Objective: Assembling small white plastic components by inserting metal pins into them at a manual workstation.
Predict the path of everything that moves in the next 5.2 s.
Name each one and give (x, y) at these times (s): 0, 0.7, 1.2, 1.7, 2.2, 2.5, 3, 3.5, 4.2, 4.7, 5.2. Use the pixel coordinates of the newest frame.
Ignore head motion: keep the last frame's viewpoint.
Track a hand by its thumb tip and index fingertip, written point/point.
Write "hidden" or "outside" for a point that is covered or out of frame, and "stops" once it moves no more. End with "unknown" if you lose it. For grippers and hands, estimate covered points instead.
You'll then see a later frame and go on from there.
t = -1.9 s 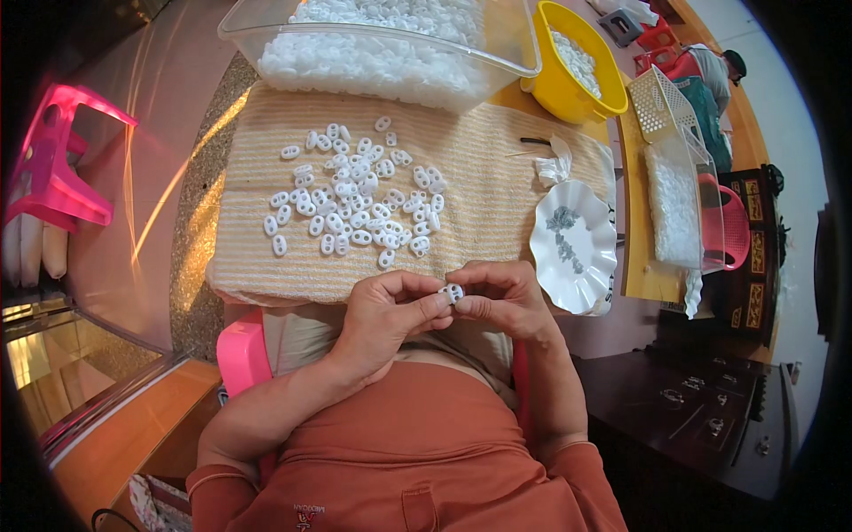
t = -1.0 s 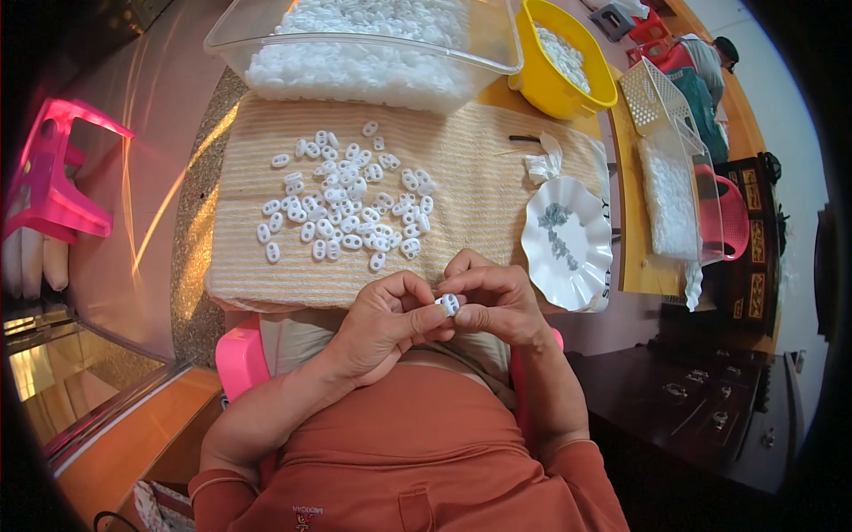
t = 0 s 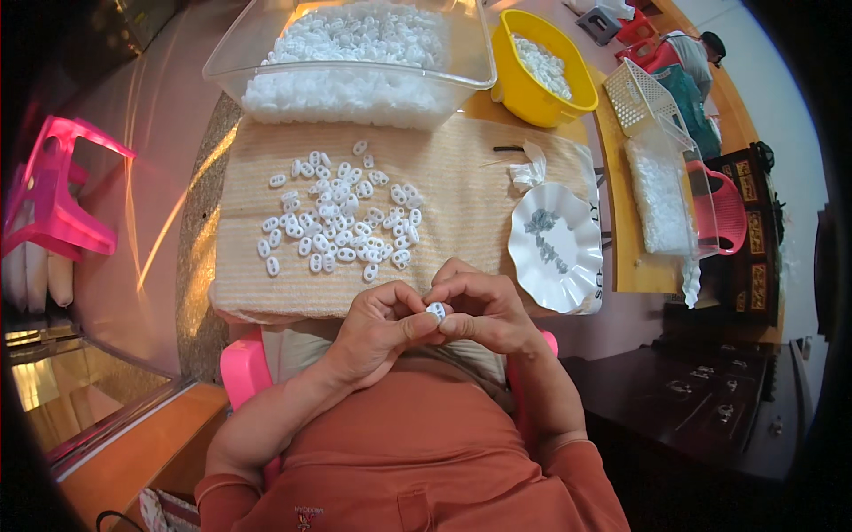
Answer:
small white plastic insert: hidden hidden hidden hidden hidden hidden hidden hidden (436, 272) (442, 304) (442, 312)
left hand: (429, 318)/(418, 315) (434, 316)/(434, 308) stops
right hand: (440, 329)/(430, 306) (578, 107)/(579, 99) (455, 240)/(450, 230) (426, 246)/(420, 235) (417, 252)/(410, 240) (433, 245)/(427, 236) (410, 270)/(412, 253) (413, 271)/(421, 259) (440, 279)/(440, 264) (443, 311)/(435, 297) (448, 315)/(431, 304)

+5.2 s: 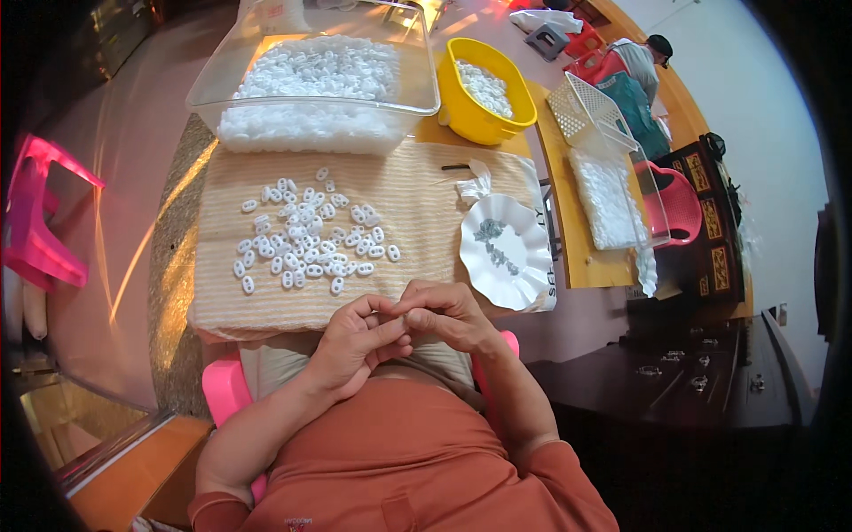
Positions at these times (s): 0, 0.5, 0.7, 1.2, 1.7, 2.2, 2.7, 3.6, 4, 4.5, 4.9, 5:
left hand: (397, 322)/(396, 306) (400, 327)/(403, 314) (400, 325)/(403, 313) (399, 326)/(402, 316) (400, 330)/(403, 318) (403, 332)/(407, 323) (402, 327)/(406, 322) (408, 331)/(416, 328) (409, 331)/(419, 332) (406, 330)/(411, 331) stops
right hand: (410, 318)/(393, 310) (520, 239)/(523, 229) (527, 237)/(527, 226) (521, 239)/(519, 235) (522, 247)/(518, 244) (516, 247)/(516, 243) (509, 252)/(515, 252) (432, 322)/(432, 319) (425, 328)/(422, 323) stops

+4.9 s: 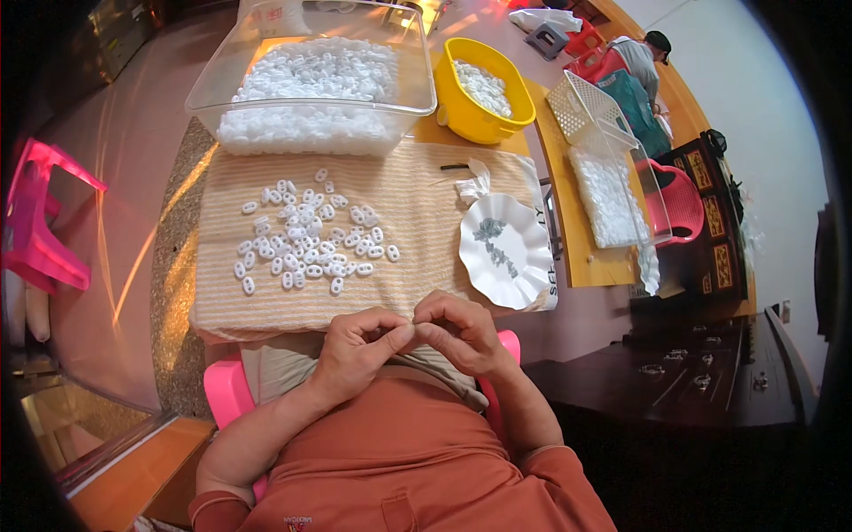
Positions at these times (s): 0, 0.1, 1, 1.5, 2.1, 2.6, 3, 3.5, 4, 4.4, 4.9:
left hand: (408, 331)/(412, 333) (409, 332)/(412, 332) (406, 333)/(407, 331) (407, 330)/(407, 332) (402, 329)/(410, 326) (396, 321)/(400, 312) stops
right hand: (422, 327)/(421, 325) (423, 327)/(422, 325) (432, 323)/(432, 317) (495, 260)/(499, 255) (417, 329)/(414, 323) (423, 311)/(421, 310) (415, 314)/(413, 313) (415, 317)/(413, 315) (411, 315)/(411, 313) stops

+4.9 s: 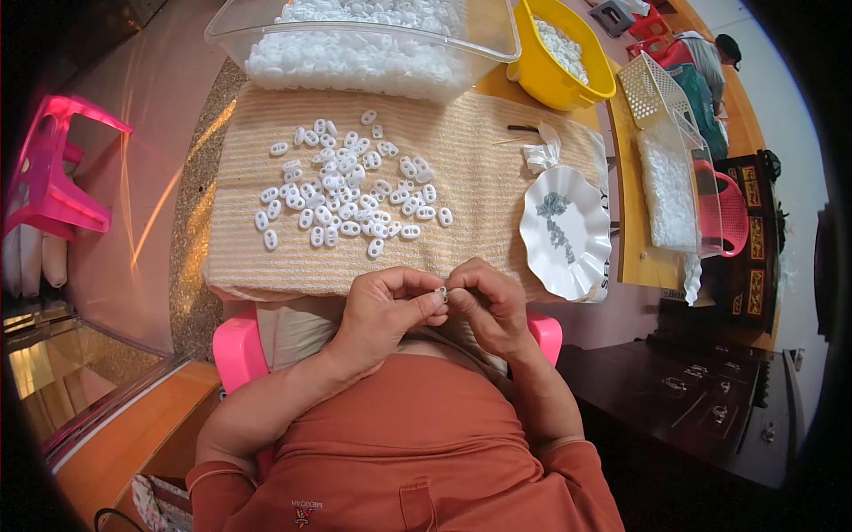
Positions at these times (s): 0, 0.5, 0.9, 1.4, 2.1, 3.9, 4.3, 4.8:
small white plastic insert: (441, 294) (442, 290) (443, 290) (443, 289) (441, 291) (425, 266) stops
small metal spring pin: (446, 291) (446, 289) (447, 287) (449, 287) (444, 288) (434, 263) stops
left hand: (436, 297)/(440, 285) (437, 295)/(441, 283) (436, 294)/(441, 282) (437, 292)/(441, 280) (438, 295)/(441, 285) (419, 271)/(420, 261) stops
right hand: (452, 290)/(454, 293) (454, 291)/(452, 292) (456, 288)/(452, 291) (459, 289)/(454, 289) (453, 289)/(450, 292) (439, 204)/(439, 192) (444, 205)/(436, 189) (464, 232)/(463, 208)

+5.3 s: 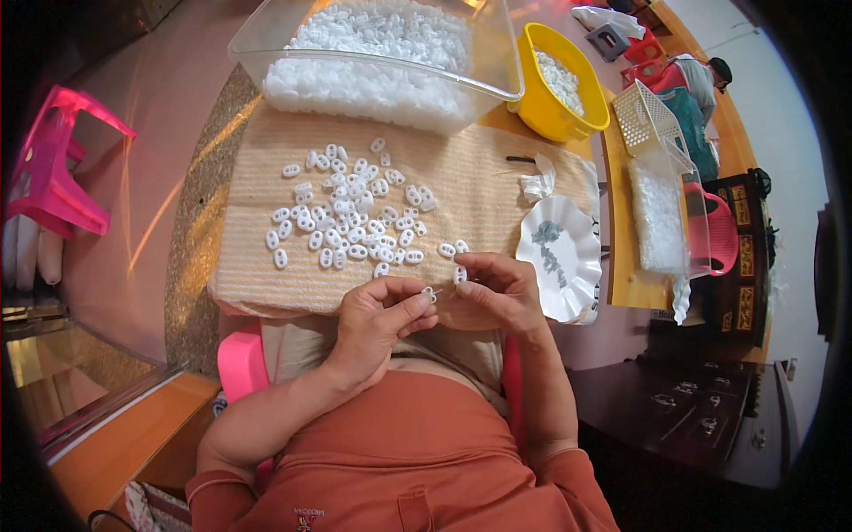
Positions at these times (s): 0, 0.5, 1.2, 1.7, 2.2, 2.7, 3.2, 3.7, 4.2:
small white plastic insert: (430, 294) (431, 296) (432, 297) (433, 297) (433, 296) (433, 296) (435, 299) (439, 305) (438, 316)
white oval two-hole plastic shell: (459, 275) (451, 288) (449, 289) (447, 292) (442, 295) (442, 296) (444, 299) (446, 304) (445, 316)
left hand: (420, 297)/(423, 288) (423, 298)/(424, 289) (424, 299)/(426, 290) (425, 300)/(427, 289) (426, 301)/(428, 290) (426, 302)/(429, 290) (429, 303)/(431, 292) (433, 309)/(431, 297) (437, 315)/(429, 312)
right hand: (462, 286)/(458, 258) (458, 300)/(447, 275) (458, 300)/(445, 275) (456, 303)/(443, 279) (451, 307)/(439, 281) (450, 307)/(438, 282) (452, 310)/(439, 284) (453, 315)/(441, 292) (449, 327)/(439, 305)

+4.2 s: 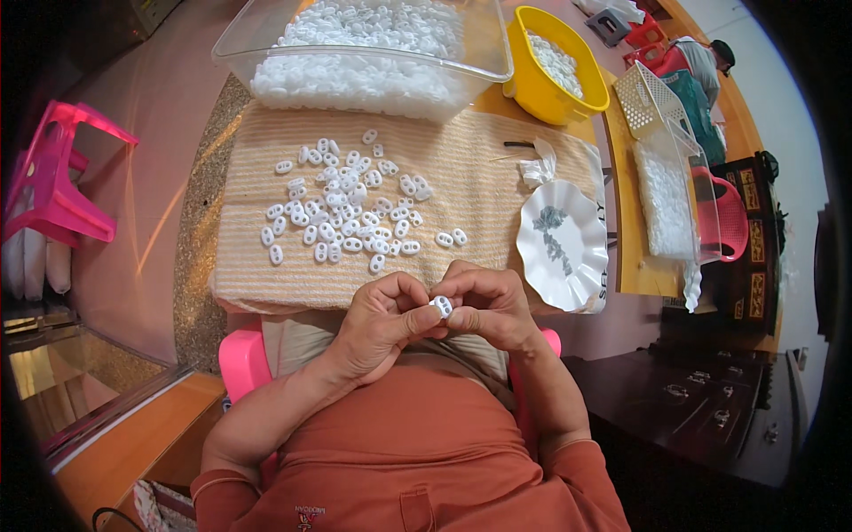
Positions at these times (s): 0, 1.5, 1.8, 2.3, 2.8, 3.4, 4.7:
white oval two-hole plastic shell: (442, 307) (440, 295) (453, 280) hidden hidden hidden hidden
left hand: (434, 307)/(426, 304) (420, 285)/(430, 285) (416, 280)/(427, 283) (430, 291)/(439, 290) (434, 293)/(440, 291) (432, 289)/(434, 288) (429, 293)/(439, 297)
right hand: (447, 319)/(436, 296) (443, 308)/(436, 281) (459, 293)/(455, 264) (594, 94)/(603, 86) (433, 227)/(429, 209) (422, 226)/(424, 217) (437, 309)/(446, 294)

